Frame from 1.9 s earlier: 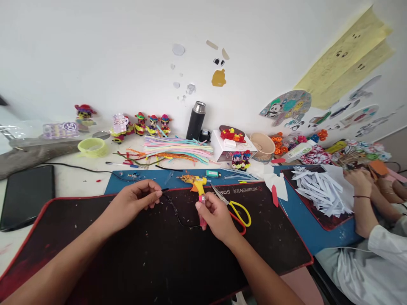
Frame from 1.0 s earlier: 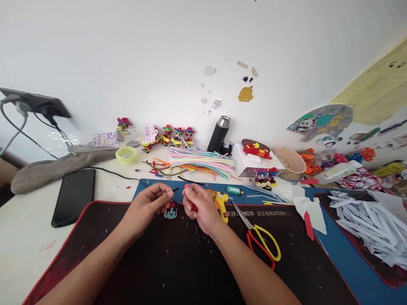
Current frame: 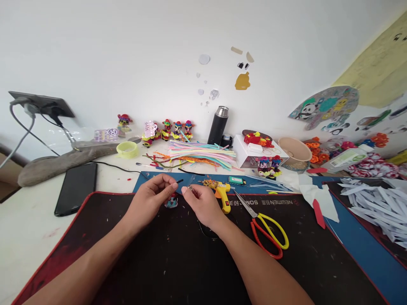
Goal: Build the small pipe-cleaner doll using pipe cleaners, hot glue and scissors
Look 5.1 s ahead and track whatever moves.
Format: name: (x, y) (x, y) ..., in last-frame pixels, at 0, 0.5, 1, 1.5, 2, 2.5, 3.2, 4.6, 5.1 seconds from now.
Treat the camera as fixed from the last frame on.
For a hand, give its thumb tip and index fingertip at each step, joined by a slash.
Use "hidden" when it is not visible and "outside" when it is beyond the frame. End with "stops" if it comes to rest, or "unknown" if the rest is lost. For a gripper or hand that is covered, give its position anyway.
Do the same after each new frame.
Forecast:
pink lighter: (194, 193) (193, 194) (191, 194) (191, 195) (190, 196) (189, 195) (189, 197) hidden (196, 183)
short black pipe cleaner piece: (179, 182) (182, 185) (183, 187) (182, 190) (182, 189) (183, 189) (181, 192) (180, 187) (180, 187)
left hand: (181, 183)/(175, 187) (183, 185)/(178, 191) (185, 187)/(178, 193) (183, 191)/(174, 196) (182, 190)/(174, 195) (182, 190)/(178, 194) (180, 193)/(174, 197) (183, 188)/(175, 192) (183, 188)/(176, 192)
right hand: (181, 187)/(194, 202) (182, 191)/(193, 203) (182, 192)/(192, 203) (182, 193)/(192, 204) (180, 194)/(192, 204) stops

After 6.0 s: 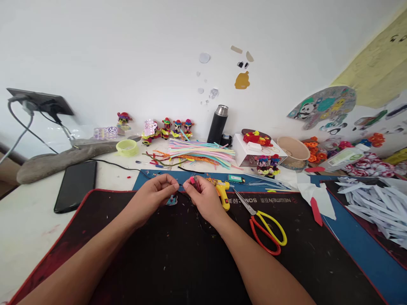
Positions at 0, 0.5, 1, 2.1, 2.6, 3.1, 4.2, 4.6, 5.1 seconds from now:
pink lighter: (195, 183) (194, 183) (193, 184) (193, 184) (191, 186) (189, 187) (187, 194) stops
short black pipe cleaner piece: (181, 185) (180, 185) (181, 185) (182, 185) (176, 178) (178, 178) (182, 183) stops
right hand: (183, 182)/(187, 188) (182, 183)/(185, 188) (180, 187)/(182, 186) (183, 184)/(183, 185) (181, 184)/(185, 193) (180, 185)/(184, 196) (180, 193)/(189, 204) stops

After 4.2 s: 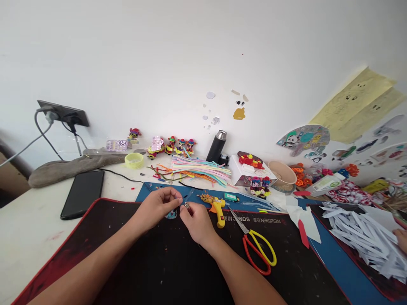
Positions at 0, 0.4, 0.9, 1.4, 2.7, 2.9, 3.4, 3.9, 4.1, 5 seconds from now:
pink lighter: (188, 208) (189, 207) (188, 208) (190, 207) (190, 208) (190, 208) (189, 208) (189, 208) (188, 208) (201, 196)

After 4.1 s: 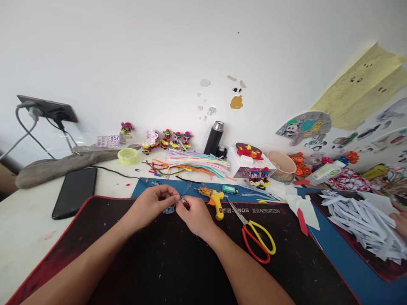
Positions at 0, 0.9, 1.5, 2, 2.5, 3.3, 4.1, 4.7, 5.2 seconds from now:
pink lighter: (184, 202) (198, 190) (192, 193) (190, 196) stops
short black pipe cleaner piece: (181, 196) (176, 188) (177, 191) (179, 194) (180, 194) (180, 193) (178, 189) (179, 192) (180, 193)
left hand: (182, 196)/(178, 200) (179, 189)/(172, 193) (182, 191)/(174, 197) stops
right hand: (176, 202)/(185, 212) (190, 186)/(189, 190) (188, 194)/(188, 190) (187, 190)/(184, 192) (184, 194)/(180, 195) (184, 194)/(181, 196) (190, 183)/(192, 192) (193, 181)/(191, 190) (199, 177)/(198, 196)

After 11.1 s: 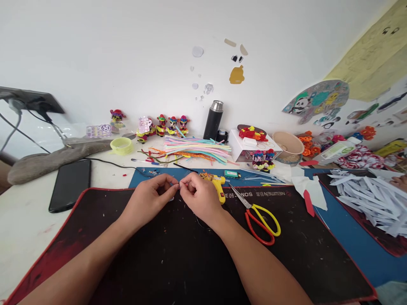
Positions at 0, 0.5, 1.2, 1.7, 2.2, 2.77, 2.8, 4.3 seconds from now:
right hand: (181, 184)/(181, 187) (180, 186)/(179, 188) (179, 187)/(178, 191) (180, 184)/(178, 187) (179, 185)/(176, 187) (174, 189)/(175, 180) stops

